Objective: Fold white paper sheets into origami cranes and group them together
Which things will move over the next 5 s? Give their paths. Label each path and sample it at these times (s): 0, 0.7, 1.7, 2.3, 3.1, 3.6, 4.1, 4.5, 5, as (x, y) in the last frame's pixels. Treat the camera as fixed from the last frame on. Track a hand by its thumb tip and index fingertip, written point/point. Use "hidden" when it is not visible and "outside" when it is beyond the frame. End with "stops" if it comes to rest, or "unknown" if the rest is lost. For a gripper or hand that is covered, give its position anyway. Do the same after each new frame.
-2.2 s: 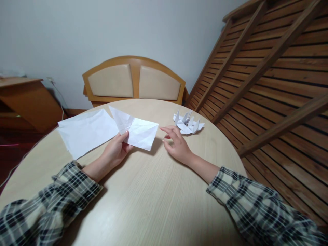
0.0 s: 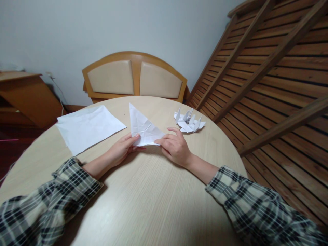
folded white origami paper: (143, 129) (145, 132) (149, 136) (148, 135) (151, 132) (149, 141) (151, 147) (151, 147) (151, 144)
left hand: (142, 136)/(146, 134) (148, 148)/(150, 144) (148, 146)/(149, 147) (147, 144)/(148, 147) (145, 140)/(147, 141) (142, 137)/(141, 141) (144, 142)/(144, 145) (144, 141)/(143, 144) (143, 139)/(143, 142)
right hand: (160, 145)/(153, 144) (159, 140)/(157, 137) (155, 140)/(158, 132) (156, 139)/(162, 146) (159, 135)/(161, 144) (164, 134)/(158, 142) (160, 138)/(153, 137) (159, 138)/(153, 137) (159, 137)/(152, 134)

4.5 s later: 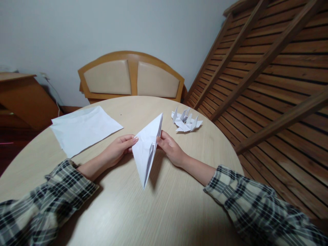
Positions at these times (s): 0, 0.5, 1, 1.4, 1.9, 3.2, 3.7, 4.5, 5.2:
folded white origami paper: (147, 146) (147, 144) (150, 144) (150, 146) (153, 143) (153, 144) (148, 145) (150, 149) (151, 147)
left hand: (140, 141)/(140, 144) (139, 139)/(140, 142) (140, 139)/(140, 143) (144, 139)/(141, 141) (143, 137)/(142, 140) (140, 132)/(141, 138) (142, 132)/(145, 136) (146, 155)/(150, 136) (145, 161)/(151, 133)
right hand: (155, 137)/(150, 136) (155, 136)/(148, 134) (153, 142)/(151, 136) (150, 151)/(145, 144) (151, 146)/(149, 141) (149, 139)/(150, 135) (154, 140)/(148, 126) (156, 144)/(147, 135) (160, 143)/(147, 132)

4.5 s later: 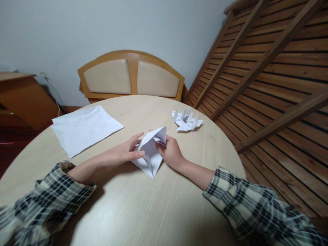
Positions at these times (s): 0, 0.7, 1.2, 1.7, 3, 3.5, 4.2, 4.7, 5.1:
folded white origami paper: (151, 150) (152, 148) (150, 159) (152, 160) (146, 145) (141, 151) (140, 152) (140, 156) (144, 147)
left hand: (147, 156)/(150, 136) (146, 163)/(152, 133) (144, 139)/(143, 145) (146, 143)/(147, 148) (141, 139)/(143, 142) (138, 136)/(136, 142) (132, 133)/(130, 142) (138, 137)/(133, 140) (139, 136)/(136, 141)
right hand: (157, 145)/(148, 136) (161, 144)/(148, 133) (152, 147)/(142, 144) (153, 143)/(146, 142) (146, 157)/(143, 153) (141, 172)/(138, 167) (153, 139)/(149, 136) (145, 148)/(146, 148) (150, 141)/(154, 143)

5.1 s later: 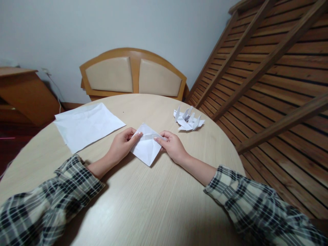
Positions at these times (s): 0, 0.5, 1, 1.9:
folded white origami paper: (147, 144) (148, 148) (149, 141) (153, 139)
left hand: (142, 134)/(139, 139) (145, 136)/(139, 142) (137, 131)/(134, 135) (152, 158)/(154, 146)
right hand: (153, 139)/(156, 141) (153, 139)/(157, 143) (158, 134)/(161, 139) (161, 140)/(159, 134)

